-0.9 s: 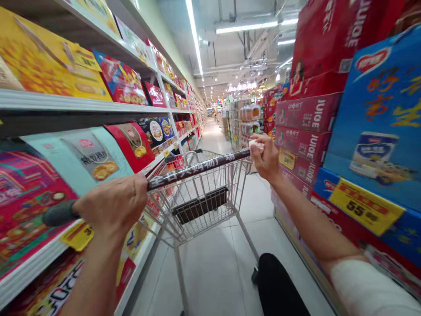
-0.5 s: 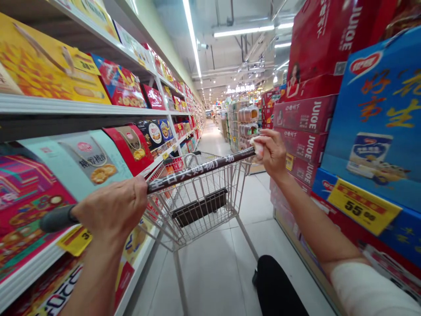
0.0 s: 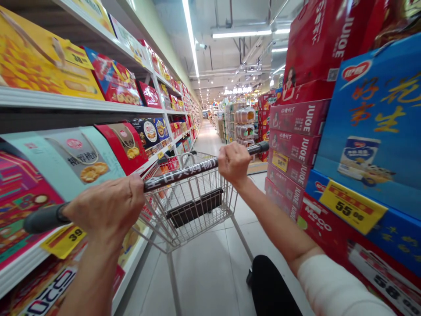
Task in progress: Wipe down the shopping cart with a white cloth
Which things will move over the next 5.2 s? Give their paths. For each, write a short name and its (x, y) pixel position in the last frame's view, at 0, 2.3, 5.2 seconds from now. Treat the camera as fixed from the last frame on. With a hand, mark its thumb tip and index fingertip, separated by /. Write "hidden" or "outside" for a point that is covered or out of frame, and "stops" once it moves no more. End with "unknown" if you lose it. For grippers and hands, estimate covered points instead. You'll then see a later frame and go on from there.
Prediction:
metal shopping cart: (192, 198) (208, 188) (197, 203)
white cloth: (222, 154) (235, 144) hidden
right hand: (221, 150)/(220, 157) (234, 141)/(235, 151) (218, 152)/(217, 159)

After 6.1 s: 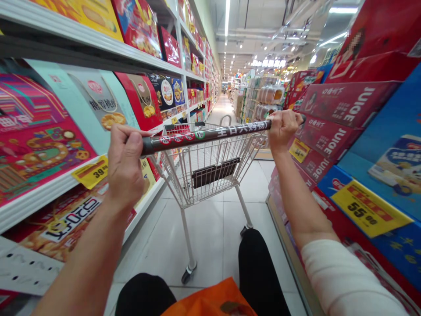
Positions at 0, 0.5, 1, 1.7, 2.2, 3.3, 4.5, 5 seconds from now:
metal shopping cart: (212, 165) (215, 173) (220, 165) (211, 165) (209, 155) (199, 166) (194, 171) (193, 170)
white cloth: hidden hidden hidden (278, 136) (281, 128) hidden (264, 146) (260, 149)
right hand: (279, 113)/(270, 122) (197, 135)/(200, 137) (273, 115)/(261, 129) (295, 121)/(275, 140) (294, 118)/(278, 133) (257, 135)/(260, 147) (260, 159)/(256, 147) (259, 163)/(253, 151)

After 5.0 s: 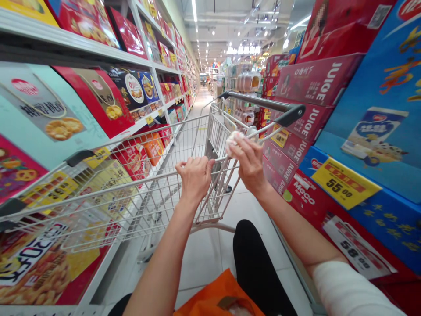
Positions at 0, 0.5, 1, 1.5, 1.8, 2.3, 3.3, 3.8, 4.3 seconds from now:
metal shopping cart: (164, 176) (166, 173) (168, 174) (168, 172) (170, 169) (168, 170) (184, 170) (170, 168) (169, 174)
white cloth: (234, 141) (260, 141) (270, 136) (256, 152) (259, 152) (233, 157) (242, 141) (231, 132) (218, 144)
left hand: (213, 160)/(209, 170) (211, 160)/(207, 170) (211, 160)/(207, 169) (211, 159)/(207, 169) (211, 158)/(207, 169) (212, 158)/(208, 169) (202, 155)/(198, 155) (153, 163)/(151, 179) (156, 167)/(153, 177)
right hand: (236, 157)/(226, 144) (263, 152)/(254, 142) (273, 148)/(261, 138) (260, 168)/(252, 161) (259, 167)/(253, 160) (236, 165)/(229, 155) (246, 149)/(237, 142) (235, 144)/(225, 134) (224, 149)/(213, 146)

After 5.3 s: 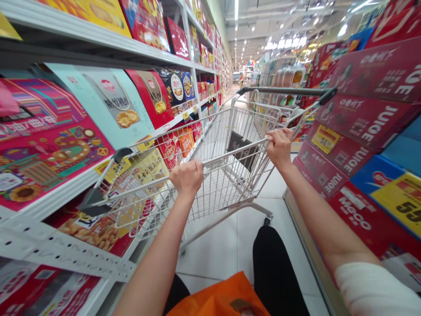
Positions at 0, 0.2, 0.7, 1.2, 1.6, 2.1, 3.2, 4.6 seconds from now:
metal shopping cart: (197, 169) (199, 167) (200, 170) (201, 174) (200, 175) (200, 172) (202, 169) (189, 170)
white cloth: hidden hidden hidden hidden hidden hidden (223, 172) (204, 192)
left hand: (195, 159)/(194, 169) (199, 160)/(198, 170) (169, 184)/(159, 189) (178, 183)/(168, 191) (157, 200)/(149, 213) (161, 200)/(157, 211) (168, 196)/(168, 210) (139, 260)/(159, 227)
right hand: (271, 140)/(263, 137) (246, 150)/(238, 149) (265, 142)/(258, 141) (231, 159)/(223, 159) (257, 144)/(249, 145) (234, 162)/(225, 161) (225, 173)/(215, 168) (205, 200)/(195, 188)

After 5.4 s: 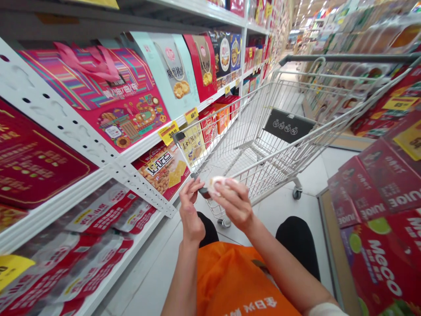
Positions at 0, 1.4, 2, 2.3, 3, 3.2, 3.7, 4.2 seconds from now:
metal shopping cart: (249, 140) (259, 142) (256, 147) (258, 147) (263, 146) (260, 145) (254, 147) (257, 145)
white cloth: (216, 185) (233, 174) (239, 179) (247, 179) (259, 175) (267, 165) (275, 167) (291, 154)
left hand: (187, 206)/(192, 182) (225, 186)/(226, 176) (197, 189)/(210, 179) unknown
right hand: (224, 198)/(213, 194) (238, 185)/(230, 186) (245, 184)/(237, 188) (253, 182)/(244, 186) (266, 177)/(256, 180) (273, 174)/(264, 177) (283, 169)/(271, 175) (295, 166)/(284, 170)

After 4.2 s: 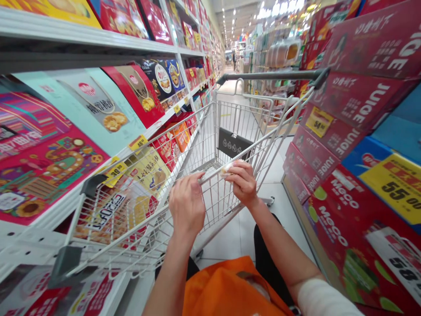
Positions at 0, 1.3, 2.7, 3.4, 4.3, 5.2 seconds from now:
metal shopping cart: (185, 176) (200, 166) (201, 169) (210, 164) (209, 166) (202, 171)
white cloth: (226, 170) (256, 154) (274, 148) (268, 153) (253, 159) (248, 169)
left hand: (195, 185)/(205, 177) (207, 177)/(210, 174) (220, 180)/(215, 165) (235, 176)/(227, 158) (235, 178)/(229, 157) (195, 195)/(189, 178)
right hand: (233, 181)/(225, 188) (260, 159)/(253, 154) (277, 154)/(270, 150) (271, 157)/(263, 155) (256, 165)/(249, 163) (250, 171)/(242, 170)

